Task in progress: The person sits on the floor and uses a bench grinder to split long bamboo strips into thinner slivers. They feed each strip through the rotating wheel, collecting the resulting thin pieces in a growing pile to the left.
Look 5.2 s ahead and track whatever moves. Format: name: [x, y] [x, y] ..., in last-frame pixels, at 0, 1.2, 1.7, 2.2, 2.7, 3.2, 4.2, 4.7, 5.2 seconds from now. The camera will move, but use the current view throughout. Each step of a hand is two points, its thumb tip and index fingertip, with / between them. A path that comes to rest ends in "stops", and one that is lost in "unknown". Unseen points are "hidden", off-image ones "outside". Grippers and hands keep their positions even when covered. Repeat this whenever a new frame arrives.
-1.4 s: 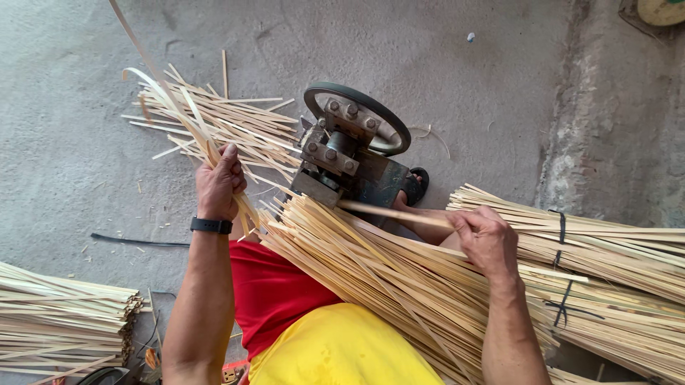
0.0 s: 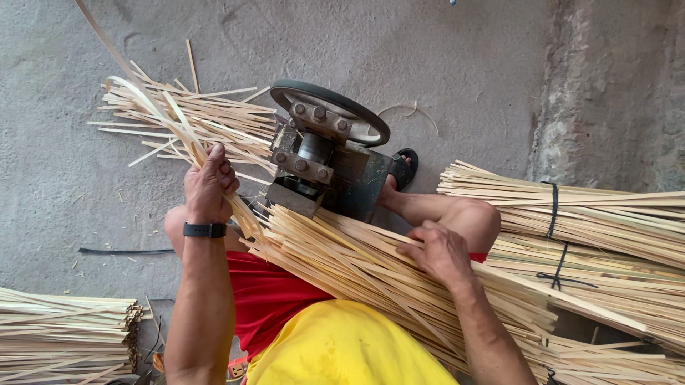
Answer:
bunch of thin bamboo shavings: [195, 150] [205, 146] [199, 145] [201, 148] [205, 138] [209, 133] [207, 137] stops
bamboo strip: hidden [430, 247] [454, 224] [468, 207] [398, 191] hidden hidden hidden hidden
bamboo strip: hidden hidden hidden hidden hidden [429, 235] [245, 138] hidden hidden
bamboo strip: hidden hidden hidden hidden hidden hidden hidden [434, 242] [452, 232]
left hand: [218, 147]/[219, 151] [233, 151]/[237, 151] [230, 151]/[233, 152] [229, 153]/[233, 153] [239, 146]/[242, 144] stops
right hand: [400, 249]/[410, 240] [395, 234]/[397, 229] [440, 221]/[446, 218] [467, 207]/[475, 208] [416, 200]/[415, 197] [420, 232]/[421, 230] [392, 236]/[396, 225] [412, 234]/[412, 226] [441, 228]/[436, 227]

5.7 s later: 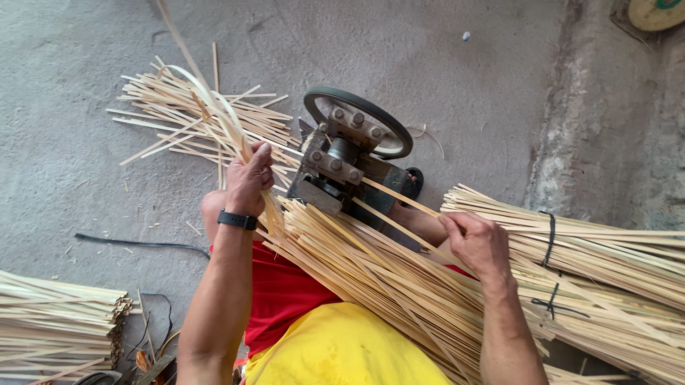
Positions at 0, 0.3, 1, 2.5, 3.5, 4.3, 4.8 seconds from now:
bunch of thin bamboo shavings: [236, 137] [242, 130] [217, 124] [236, 132] [234, 137] [234, 133] [225, 136]
bamboo strip: [460, 225] [398, 198] hidden hidden hidden hidden hidden
bamboo strip: hidden hidden hidden hidden hidden [446, 262] [468, 233]
left hand: [265, 146]/[267, 145] [275, 145]/[276, 144] [231, 135]/[247, 131] [262, 142]/[266, 144] [262, 147]/[263, 147] [261, 142]/[264, 147] [252, 144]/[255, 144]
right hand: [442, 222]/[445, 219] [413, 207]/[414, 201] [444, 226]/[446, 217] [432, 212]/[436, 209] [443, 209]/[446, 216] [408, 247]/[409, 241] [455, 231]/[459, 231]

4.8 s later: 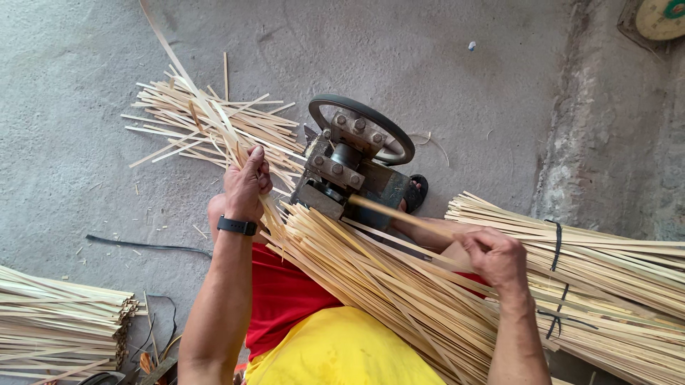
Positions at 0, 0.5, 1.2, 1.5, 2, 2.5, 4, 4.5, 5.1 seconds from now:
bamboo strip: [471, 241] [406, 208] hidden hidden hidden hidden hidden hidden hidden
bamboo strip: hidden hidden [475, 235] [396, 202] hidden hidden hidden hidden hidden
bamboo strip: hidden hidden hidden hidden [446, 261] [420, 215] hidden hidden hidden
bamboo strip: hidden hidden hidden hidden hidden hidden [489, 243] [506, 248] [425, 216]
right hand: [458, 238]/[463, 238] [417, 215]/[420, 212] [422, 214]/[426, 208] [413, 212]/[415, 204] [424, 257]/[423, 251] [412, 212]/[413, 203] [484, 242]/[494, 245] [505, 253]/[511, 248] [443, 230]/[446, 223]

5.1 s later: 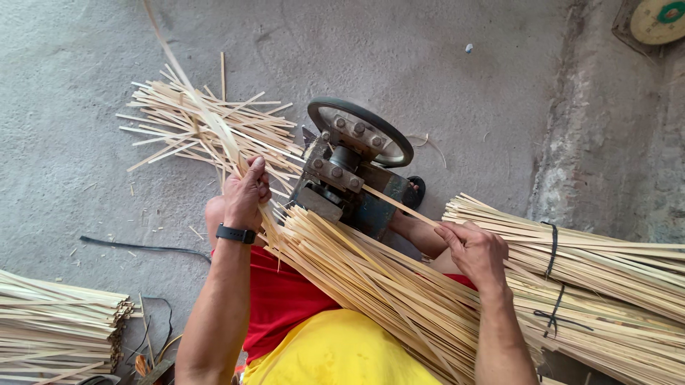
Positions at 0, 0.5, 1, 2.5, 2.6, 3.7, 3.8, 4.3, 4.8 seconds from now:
bunch of thin bamboo shavings: [231, 148] [232, 150] [233, 149] [218, 149] [218, 152] [238, 145] [240, 143] [251, 132] [185, 97]
bamboo strip: hidden [438, 271] [450, 223] hidden hidden hidden hidden hidden hidden
bamboo strip: hidden hidden hidden hidden hidden [459, 236] [436, 222] [376, 192] hidden
left hand: [259, 161]/[261, 160] [259, 160]/[263, 160] [261, 159]/[264, 159] [247, 160]/[249, 159] [247, 160]/[250, 160] [266, 153]/[269, 151] [270, 152]/[273, 149] [284, 138]/[283, 136] [207, 95]/[223, 94]
right hand: [441, 232]/[443, 225] [408, 258]/[410, 256] [447, 227]/[450, 221] [378, 284]/[397, 242] [383, 265]/[392, 241] [441, 230]/[442, 229] [423, 219]/[425, 220] [403, 206]/[403, 201] [406, 249]/[405, 242]

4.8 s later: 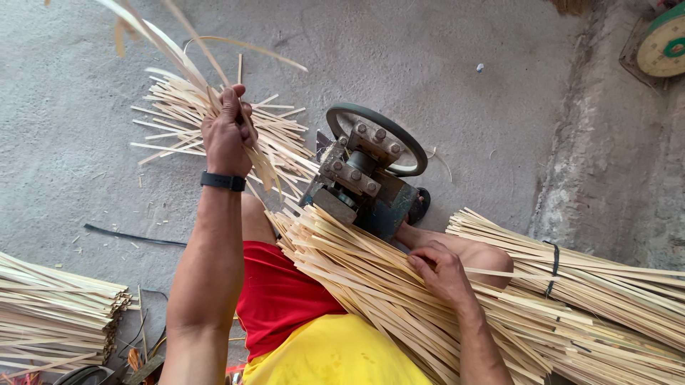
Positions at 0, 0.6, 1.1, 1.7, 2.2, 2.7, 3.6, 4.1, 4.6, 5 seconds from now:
bunch of thin bamboo shavings: [209, 94] [233, 128] [241, 131] [261, 158] [183, 192] [276, 175] [584, 142] [509, 125] stops
bamboo strip: hidden [458, 237] [400, 210] hidden hidden hidden hidden hidden hidden hidden
curled bamboo shaving: hidden hidden hidden hidden hidden hidden [378, 180] [362, 162] [460, 269] [535, 112]
left hand: [230, 93]/[245, 94] [251, 138]/[266, 142] [261, 145]/[275, 149] [283, 190]/[294, 201] [200, 230]/[217, 241] [315, 219]/[320, 215] [326, 271]/[324, 264] [298, 177]/[300, 172] [390, 289]/[401, 273] [347, 276]/[346, 244]
right hand: [411, 258]/[411, 252] [469, 247]/[474, 244] [423, 226]/[425, 222] [323, 203]/[309, 184] [441, 137]/[446, 140] [369, 247]/[380, 185] [639, 107]/[652, 110] [383, 231]/[390, 221] [438, 275]/[424, 236] [582, 166]/[534, 165]

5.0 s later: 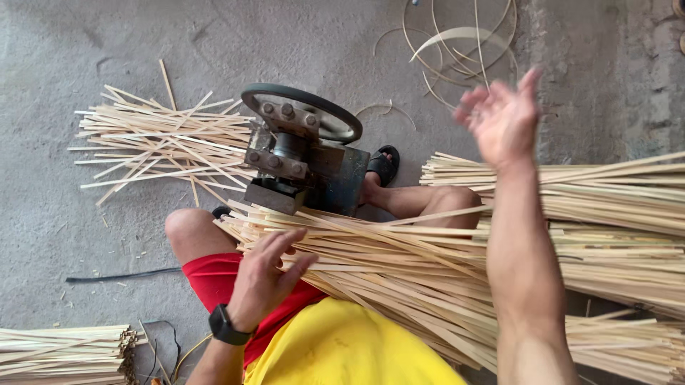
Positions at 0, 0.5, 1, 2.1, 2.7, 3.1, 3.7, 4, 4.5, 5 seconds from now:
loose bundle of bamboo strips: [385, 273] [376, 272] [361, 272] [371, 273] [364, 270] stops
bamboo strip: hidden hidden hidden [413, 232] [429, 229] [387, 186] [154, 124] hidden hidden hidden
bamboo strip: hidden hidden hidden hidden hidden hidden [414, 234] [450, 217] [358, 176] [150, 138]
left hand: [313, 258]/[304, 228] [322, 282]/[307, 248] [326, 288]/[329, 274] [337, 286]/[345, 272] [262, 289]/[267, 286] [233, 153]/[232, 146] [226, 134]/[200, 140] [226, 137]/[208, 137] [224, 137]/[219, 134] [225, 137]/[218, 132]
right hand: [518, 77]/[473, 91] [360, 277]/[375, 249] [369, 303]/[369, 223] [379, 236]/[378, 225] [411, 219]/[411, 218] [378, 184]/[381, 180] [381, 229]/[383, 225] [419, 220]/[424, 214] [386, 185]/[390, 181] [386, 229]/[386, 224]

